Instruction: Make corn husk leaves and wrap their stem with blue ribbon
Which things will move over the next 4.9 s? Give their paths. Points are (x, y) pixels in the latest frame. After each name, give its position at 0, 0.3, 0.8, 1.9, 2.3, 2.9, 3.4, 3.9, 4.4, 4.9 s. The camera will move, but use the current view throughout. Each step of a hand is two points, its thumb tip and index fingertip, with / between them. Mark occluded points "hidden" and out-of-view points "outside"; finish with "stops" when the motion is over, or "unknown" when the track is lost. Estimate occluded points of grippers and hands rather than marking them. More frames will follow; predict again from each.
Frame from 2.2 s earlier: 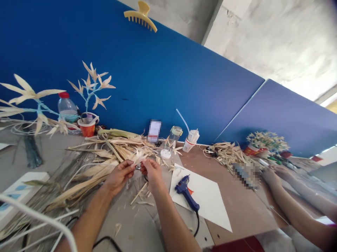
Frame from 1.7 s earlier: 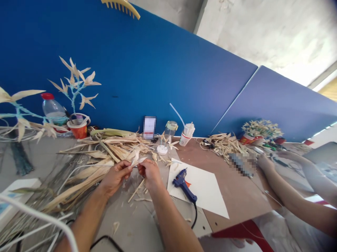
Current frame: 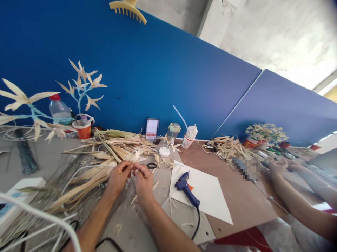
small corn husk leaf sprig: (136, 156) (135, 155) (137, 157) (136, 156) (139, 157) (135, 155) (126, 153) (123, 152) stops
left hand: (135, 165)/(134, 168) (133, 162)/(133, 164) (135, 165)/(133, 166) (134, 163)/(132, 165) (136, 166)/(135, 167) (133, 164)/(132, 166) (127, 162)/(127, 162) (124, 163)/(124, 160) (127, 164)/(123, 162) (127, 163)/(123, 162)
right hand: (135, 171)/(131, 166) (139, 167)/(137, 164) (150, 156)/(139, 170) (149, 160)/(148, 157) (141, 165)/(138, 164) (154, 160)/(153, 154) (152, 159)/(148, 160) (163, 157)/(162, 154) (162, 152)/(161, 151) (147, 161)/(143, 164)

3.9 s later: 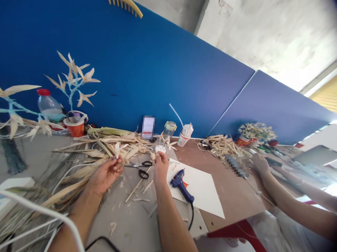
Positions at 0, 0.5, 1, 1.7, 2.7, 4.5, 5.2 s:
small corn husk leaf sprig: (117, 150) (116, 151) (116, 151) (119, 155) (126, 155) (115, 152) (119, 153)
left hand: (119, 162)/(118, 158) (121, 163)/(118, 160) (122, 162)/(117, 161) (123, 160)/(123, 162) (129, 164)/(129, 165) (123, 160)/(119, 163) unknown
right hand: (158, 155)/(157, 153) (157, 150)/(157, 149) (143, 159)/(139, 162) (153, 179)/(149, 180) (138, 173)/(135, 163) (148, 159)/(142, 156) (141, 145)/(140, 147)

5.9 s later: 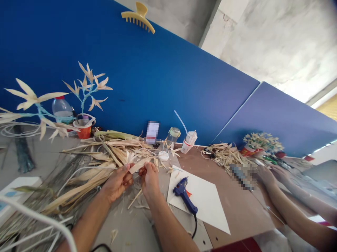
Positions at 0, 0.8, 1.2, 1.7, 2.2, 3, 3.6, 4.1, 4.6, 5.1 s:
small corn husk leaf sprig: (129, 158) (123, 159) (117, 160) (124, 160) (126, 160) (116, 158) stops
black-handled scissors: (144, 174) (144, 174) (144, 174) (144, 174) (144, 174) (144, 174) (144, 174) (146, 173) (144, 174) (154, 168)
flat pale corn husk piece: (138, 166) (137, 167) (136, 168) (137, 168) (138, 169) (131, 163) stops
left hand: (132, 165)/(134, 166) (131, 167)/(135, 162) (129, 163)/(136, 158) (135, 170)/(136, 160) (136, 171)/(138, 163) (127, 168)/(128, 159) stops
right hand: (146, 162)/(146, 167) (144, 166)/(145, 170) (145, 166)/(146, 169) (144, 167)/(145, 170) (146, 163)/(146, 166) (150, 170)/(146, 166) (153, 166)/(154, 160) (151, 180)/(148, 171) (149, 179)/(147, 170) (155, 172)/(154, 165)

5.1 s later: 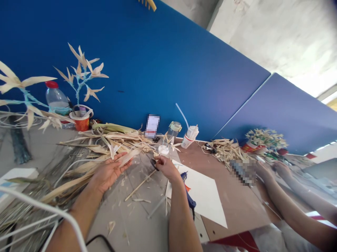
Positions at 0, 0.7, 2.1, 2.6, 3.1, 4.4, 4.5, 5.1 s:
small corn husk leaf sprig: (113, 151) (110, 150) (113, 150) (113, 150) (112, 150) (121, 153) stops
black-handled scissors: (153, 162) (161, 153) (145, 167) (144, 167) (146, 167) (150, 158) (150, 158) (147, 157)
flat pale corn husk piece: (130, 156) (127, 155) (127, 159) (127, 159) (127, 159) (137, 160) (138, 161) (135, 164)
left hand: (124, 162)/(126, 153) (123, 160)/(124, 151) (125, 161)/(127, 154) (124, 161)/(127, 153) (123, 161)/(126, 154) (134, 161)/(131, 161) (136, 161)/(131, 161) (135, 161)/(129, 164)
right hand: (154, 166)/(153, 159) (162, 154)/(154, 152) (142, 174)/(137, 169) (142, 173)/(138, 169) (144, 172)/(140, 169) (147, 156)/(150, 151) (146, 156)/(150, 152) (141, 159)/(144, 154)

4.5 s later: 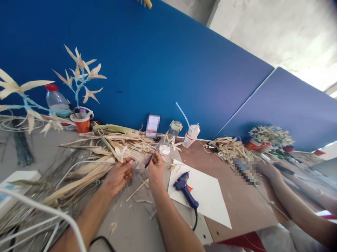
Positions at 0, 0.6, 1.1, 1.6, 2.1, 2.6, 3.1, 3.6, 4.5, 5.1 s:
small corn husk leaf sprig: (121, 154) (122, 154) (127, 156) (125, 155) (122, 155) (121, 154) (104, 153) stops
black-handled scissors: (150, 158) (147, 157) (145, 159) (148, 158) (142, 161) (144, 160) (135, 168) (130, 173) stops
flat pale corn husk piece: (138, 161) (135, 165) (138, 161) (138, 163) (135, 160) (135, 160) (121, 154) stops
left hand: (136, 162)/(132, 162) (136, 161)/(129, 165) (138, 163)/(135, 167) (137, 164)/(132, 167) (135, 162)/(130, 165) (133, 161)/(128, 164) (124, 156)/(116, 158) stops
right hand: (147, 156)/(150, 152) (141, 160)/(144, 154) (141, 160)/(144, 155) (144, 159)/(147, 153) (135, 164)/(141, 156) (139, 163)/(144, 157) (132, 173)/(132, 169) (128, 179)/(129, 173) (125, 178)/(125, 176) (124, 178)/(125, 176)

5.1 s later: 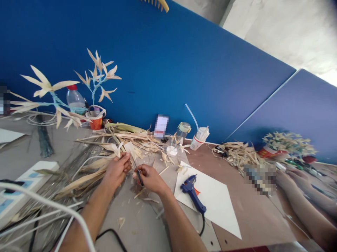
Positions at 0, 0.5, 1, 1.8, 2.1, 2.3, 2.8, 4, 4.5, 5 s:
small corn husk leaf sprig: (117, 150) (117, 150) (124, 150) (131, 152) (136, 154) (136, 154) (127, 152) (126, 152) (139, 154) (137, 155)
black-handled scissors: (138, 172) (138, 171) (140, 169) (154, 161) (156, 160) (155, 160) (154, 160) (150, 161) (155, 160) (156, 159)
flat pale corn husk piece: (130, 151) (129, 151) (133, 153) (141, 158) (146, 161) (147, 161) (144, 162) (141, 164) (147, 163) (148, 163)
left hand: (133, 153)/(127, 156) (133, 154)/(127, 156) (137, 155)/(131, 157) (141, 158)/(136, 161) (145, 164)/(141, 167) (146, 165)/(142, 167) (139, 158)/(135, 160) (139, 155)/(133, 159) (148, 163)/(146, 165) (147, 163)/(144, 167)
right hand: (133, 175)/(133, 174) (133, 176)/(134, 173) (134, 172)/(135, 171) (150, 158)/(150, 156) (150, 160)/(153, 155) (149, 161)/(153, 156) (150, 160)/(154, 154) (145, 162)/(149, 155) (150, 158)/(154, 155) (151, 159)/(156, 152)

